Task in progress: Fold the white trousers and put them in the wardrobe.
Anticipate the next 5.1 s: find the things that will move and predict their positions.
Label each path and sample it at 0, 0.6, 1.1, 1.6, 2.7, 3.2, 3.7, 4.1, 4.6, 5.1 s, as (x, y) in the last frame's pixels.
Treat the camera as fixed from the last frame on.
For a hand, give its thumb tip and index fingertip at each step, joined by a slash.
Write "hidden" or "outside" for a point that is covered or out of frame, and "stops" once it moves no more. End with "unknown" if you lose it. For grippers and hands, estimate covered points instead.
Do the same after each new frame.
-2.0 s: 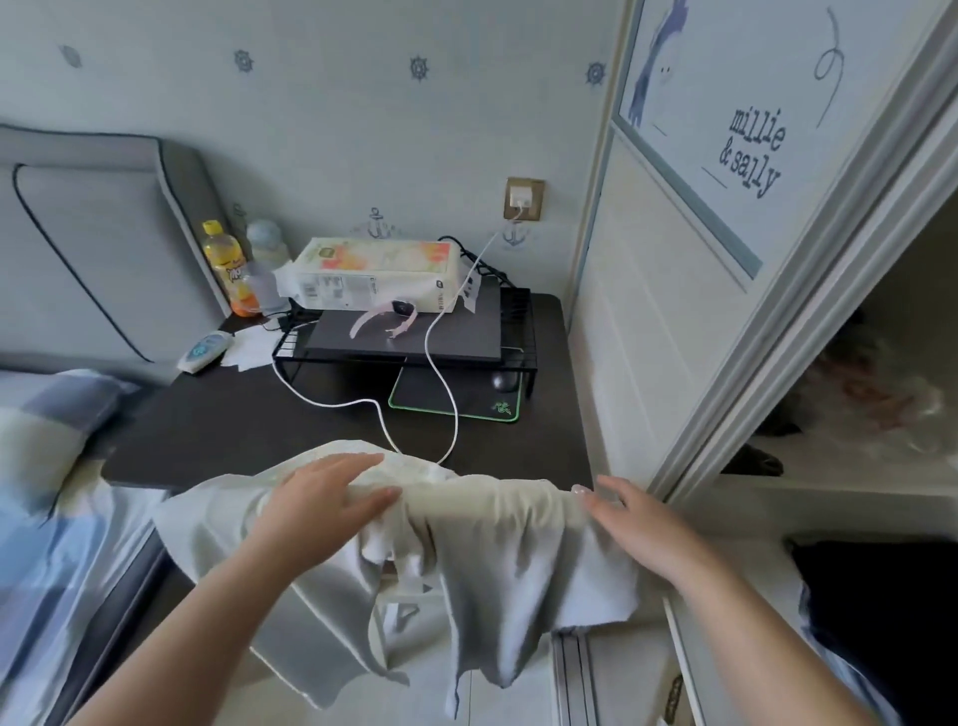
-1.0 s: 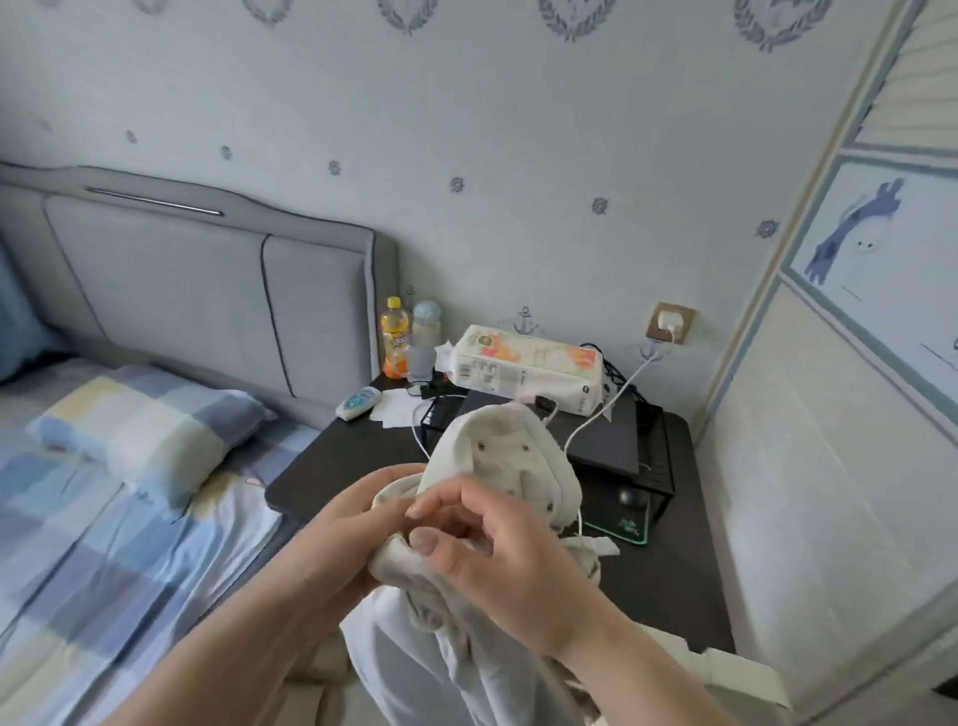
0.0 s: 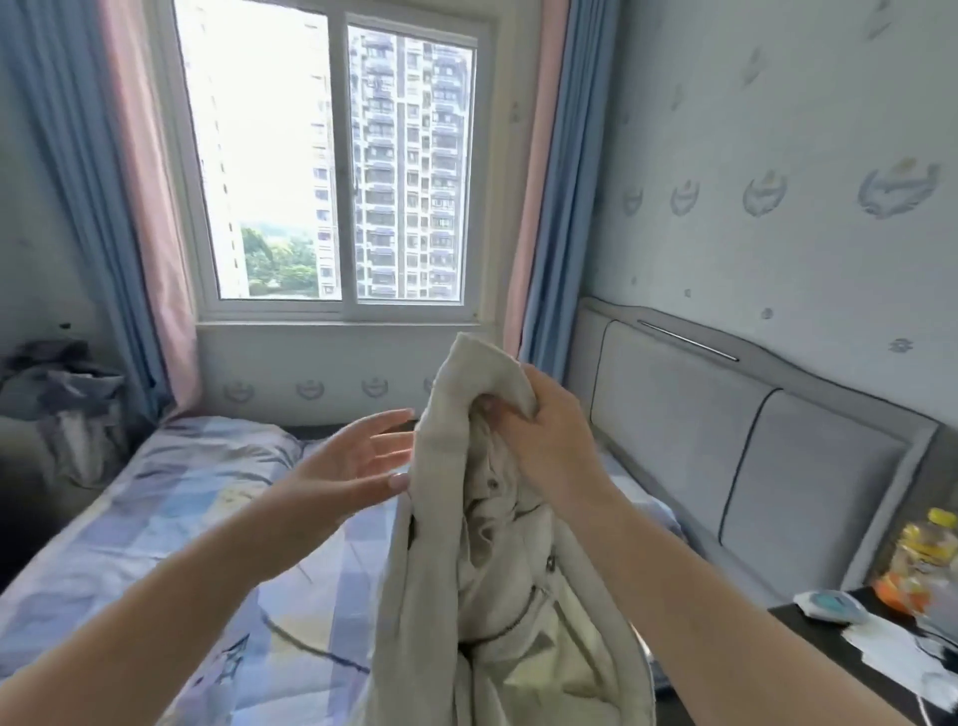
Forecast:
white trousers: (494, 584) (294, 500) (275, 457) (283, 382) (392, 289) (217, 549) (138, 692) (169, 700) (176, 686) (205, 681)
left hand: (415, 484)/(421, 423) (272, 288)/(273, 286) (222, 257)/(224, 262) (145, 208)/(140, 213) (252, 224)/(253, 217) (33, 578)/(32, 567) outside outside (4, 687)/outside (32, 658)/(39, 652)
right hand: (478, 396)/(476, 384) (310, 420)/(318, 407) (392, 458)/(396, 465) (387, 289)/(382, 281) (417, 131)/(408, 115) (226, 417)/(209, 415) (62, 566)/(65, 561) (79, 648)/(114, 637) (67, 623)/(68, 618) (90, 649)/(95, 640)

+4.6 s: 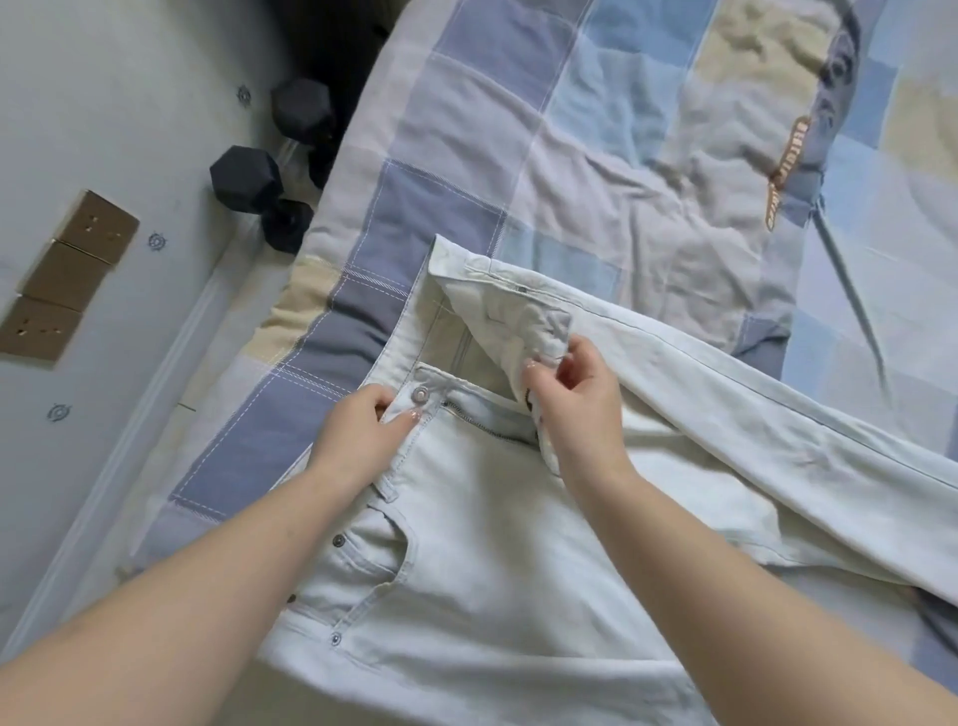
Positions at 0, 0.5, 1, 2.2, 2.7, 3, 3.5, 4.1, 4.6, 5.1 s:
white trousers: (651, 509) (685, 511) (685, 511) outside outside outside outside (789, 558) (789, 558) (725, 565)
left hand: (418, 406)/(402, 417) (458, 391)/(469, 383) outside outside outside outside outside outside outside (539, 705)/(528, 696)
right hand: (526, 366)/(531, 360) (570, 456)/(566, 415) outside outside outside outside outside outside outside outside

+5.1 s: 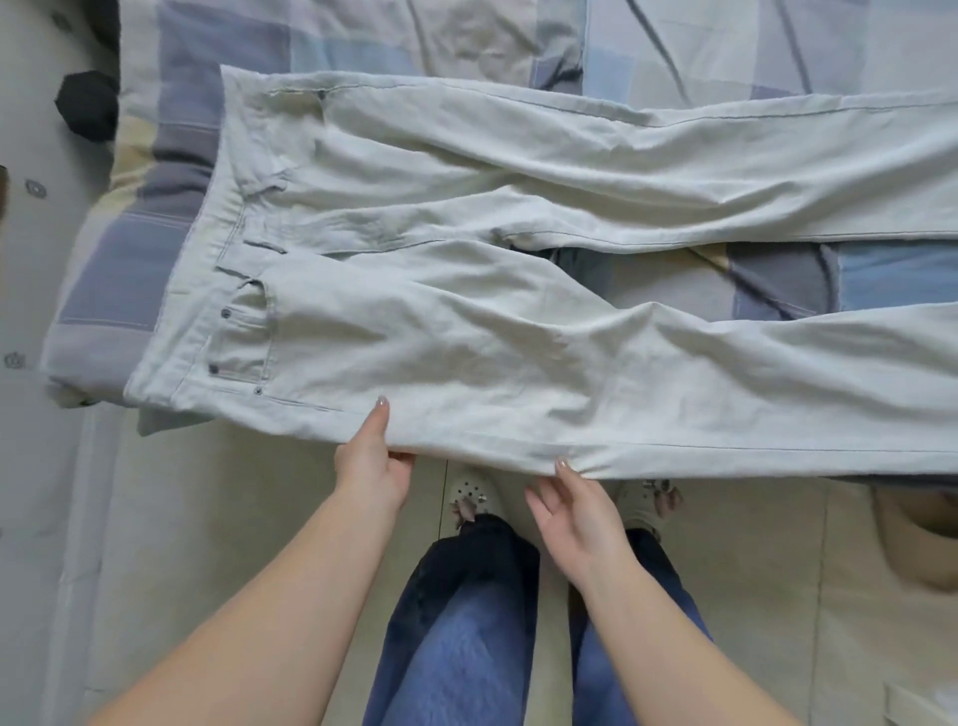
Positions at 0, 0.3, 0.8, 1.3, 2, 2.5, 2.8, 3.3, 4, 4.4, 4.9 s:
white trousers: (569, 292) (564, 288) (574, 273) (577, 217) (556, 211) (556, 211) (556, 211) (644, 222) (907, 155) (838, 136) (822, 173)
left hand: (394, 399)/(397, 406) (332, 396)/(320, 395) (269, 370)/(268, 365) (246, 73)/(263, 74) (314, 79)/(321, 72) (660, 191)/(677, 181) (809, 323)/(797, 330) (886, 282)/(877, 301) outside (822, 244)/(815, 258) (810, 249)/(812, 256)
right hand: (552, 460)/(544, 451) (523, 420)/(517, 428) (576, 376)/(567, 376) (616, 64)/(614, 75) (522, 68)/(515, 68) (882, 199)/(870, 186) outside outside outside outside outside

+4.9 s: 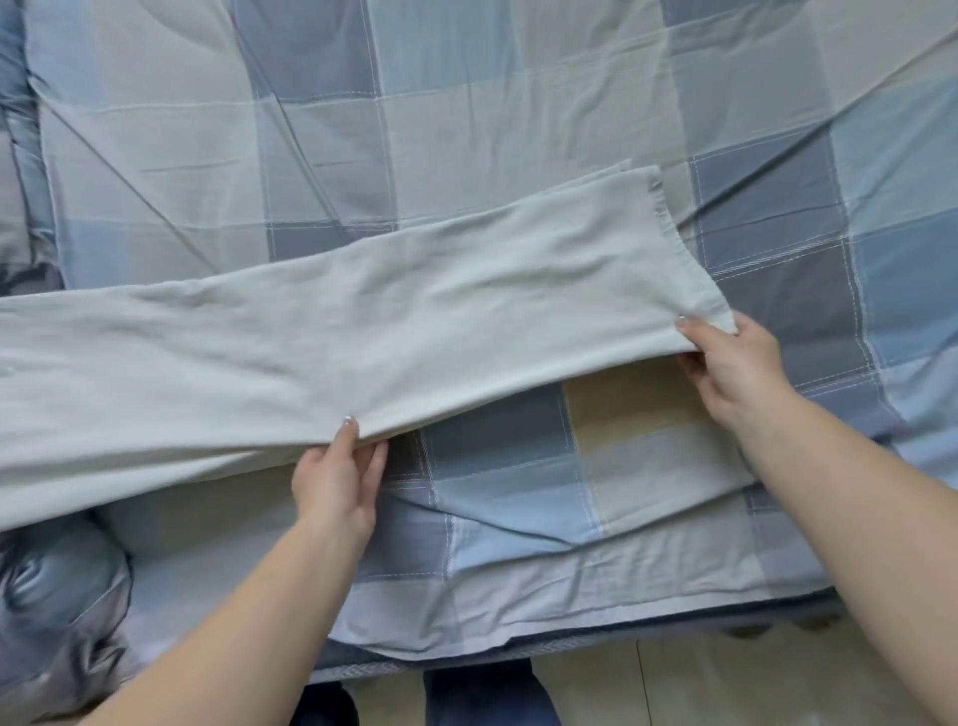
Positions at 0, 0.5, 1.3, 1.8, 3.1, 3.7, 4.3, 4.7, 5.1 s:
white trousers: (284, 359) (219, 376) (13, 423) outside outside outside (266, 381) (456, 340) (461, 345)
left hand: (354, 418)/(352, 428) (280, 466)/(278, 460) outside outside outside outside (361, 457)/(404, 371) (632, 370)/(683, 294) (506, 317)/(496, 263)
right hand: (671, 320)/(685, 303) (428, 414)/(433, 421) outside outside outside outside (395, 307)/(374, 274) (680, 230)/(667, 193) (587, 274)/(590, 218)

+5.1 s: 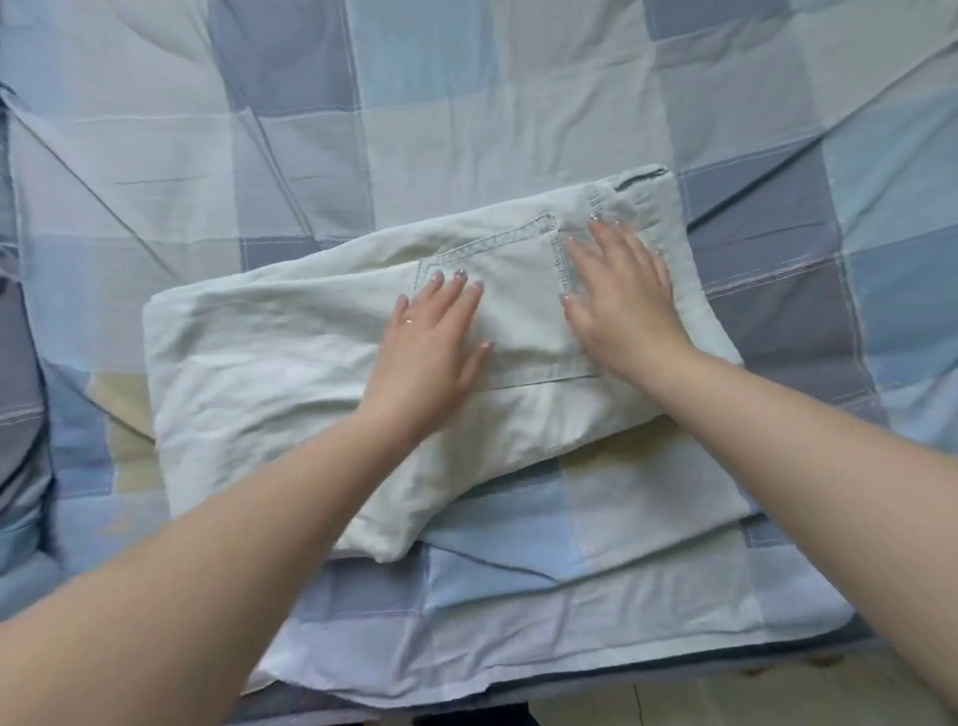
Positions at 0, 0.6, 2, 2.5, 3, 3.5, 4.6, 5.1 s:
white trousers: (434, 367) (425, 368) (298, 389) (371, 373) (589, 339) (587, 336) (502, 503) (502, 503)
left hand: (481, 338)/(471, 282) (199, 293)/(194, 298) (159, 406)/(186, 387) (369, 267)/(362, 258) (719, 281)/(665, 230) (480, 330)/(469, 334) (463, 380)/(439, 317) (455, 499)/(443, 426)
right hand: (566, 293)/(569, 235) (368, 239)/(369, 233) (333, 326)/(367, 279) unknown

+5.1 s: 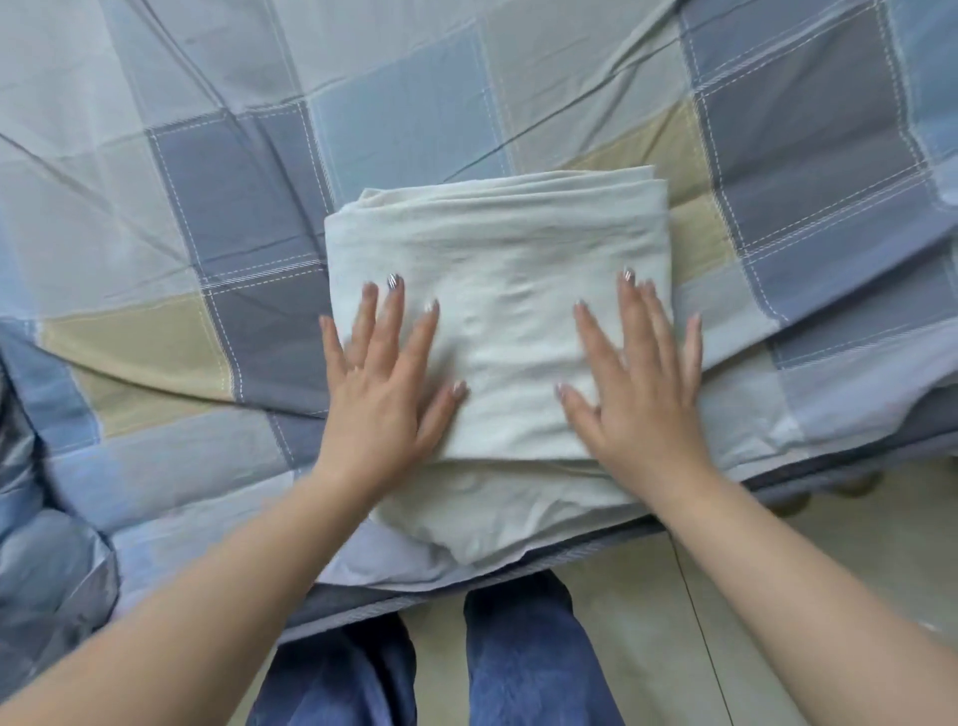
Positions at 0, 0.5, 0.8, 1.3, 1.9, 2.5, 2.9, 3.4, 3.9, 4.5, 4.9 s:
white trousers: (501, 352) (501, 352) (507, 363) hidden hidden hidden hidden hidden hidden outside outside
left hand: (458, 375)/(430, 299) (401, 356)/(334, 301) (386, 338)/(384, 341) outside/(314, 570) unknown
right hand: (563, 380)/(584, 298) (642, 325)/(677, 296) (603, 352)/(598, 344) outside unknown

